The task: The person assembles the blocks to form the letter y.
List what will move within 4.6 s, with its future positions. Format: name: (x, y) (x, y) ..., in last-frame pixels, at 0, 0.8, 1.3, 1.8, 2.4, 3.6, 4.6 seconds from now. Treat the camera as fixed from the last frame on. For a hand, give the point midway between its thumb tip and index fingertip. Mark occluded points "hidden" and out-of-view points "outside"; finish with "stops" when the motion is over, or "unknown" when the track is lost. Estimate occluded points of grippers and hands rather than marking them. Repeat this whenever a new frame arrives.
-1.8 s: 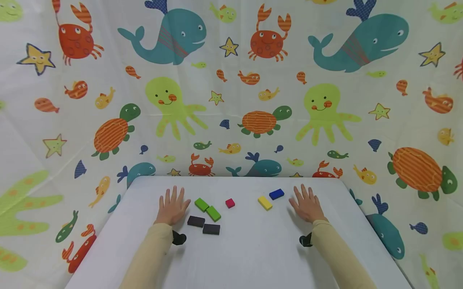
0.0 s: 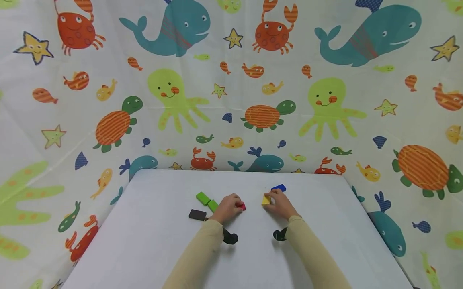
small red block: (242, 206) (248, 206) (249, 206) (250, 204) (252, 205) stops
left hand: (239, 208) (245, 208) (247, 207) (248, 207) stops
right hand: (260, 202) (269, 201) (269, 200) (270, 199) (265, 199) (257, 200) (257, 199)

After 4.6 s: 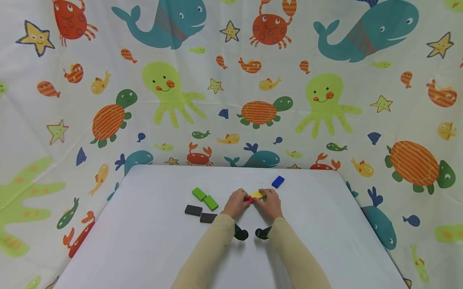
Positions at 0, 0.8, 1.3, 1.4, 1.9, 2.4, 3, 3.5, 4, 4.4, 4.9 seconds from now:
blue block: (278, 182) (278, 181) (277, 181) (278, 181) (277, 181) (276, 182) (275, 184) (273, 184) (272, 185) (271, 186) (269, 188)
right hand: (253, 196) (271, 182) (278, 181) (277, 181) (275, 183) (274, 183) (271, 185) (269, 186) stops

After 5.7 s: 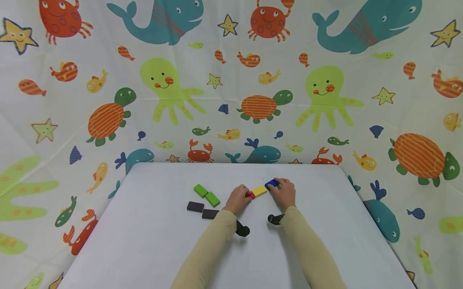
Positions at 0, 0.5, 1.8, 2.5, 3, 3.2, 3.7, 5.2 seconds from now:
right hand: (268, 183) (267, 184) (267, 185) (267, 185) (267, 185) (267, 185) (267, 184) (251, 194)

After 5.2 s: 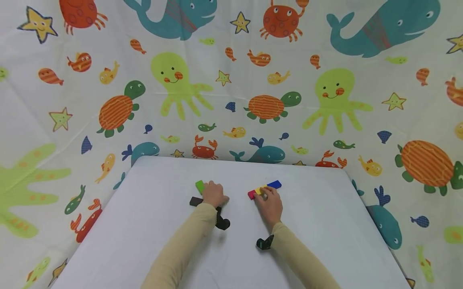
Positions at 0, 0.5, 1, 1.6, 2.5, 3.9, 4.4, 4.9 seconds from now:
green block: hidden hidden (230, 191) (235, 189) (238, 183) (243, 183) stops
left hand: (219, 197) (220, 200) (227, 193) (231, 191) (235, 184) (238, 183) stops

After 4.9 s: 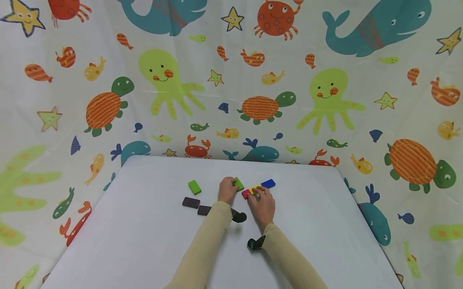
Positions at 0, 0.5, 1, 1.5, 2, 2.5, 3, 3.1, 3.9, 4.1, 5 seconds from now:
green block: (195, 187) (195, 187) (195, 187) (195, 187) (195, 187) (195, 187) (195, 187) (195, 187) (193, 185) (200, 184) (208, 185)
left hand: (233, 184) (234, 184) (234, 184) (237, 185) (237, 185) (237, 185) (237, 185) (237, 185) (193, 185) (198, 184) (206, 186)

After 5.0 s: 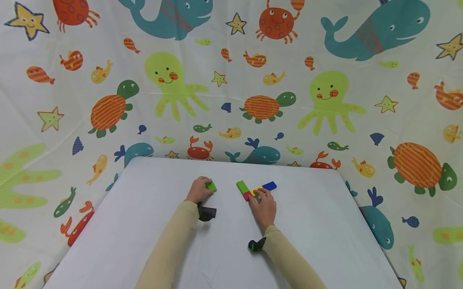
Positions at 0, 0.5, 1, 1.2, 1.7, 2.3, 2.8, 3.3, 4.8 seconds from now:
green block: (211, 186) (217, 183) (224, 179) (225, 174) (228, 176) (232, 176) (235, 175) stops
left hand: (208, 187) (214, 185) (221, 179) (222, 175) (223, 178) (226, 177) (230, 177) (232, 177) (217, 197)

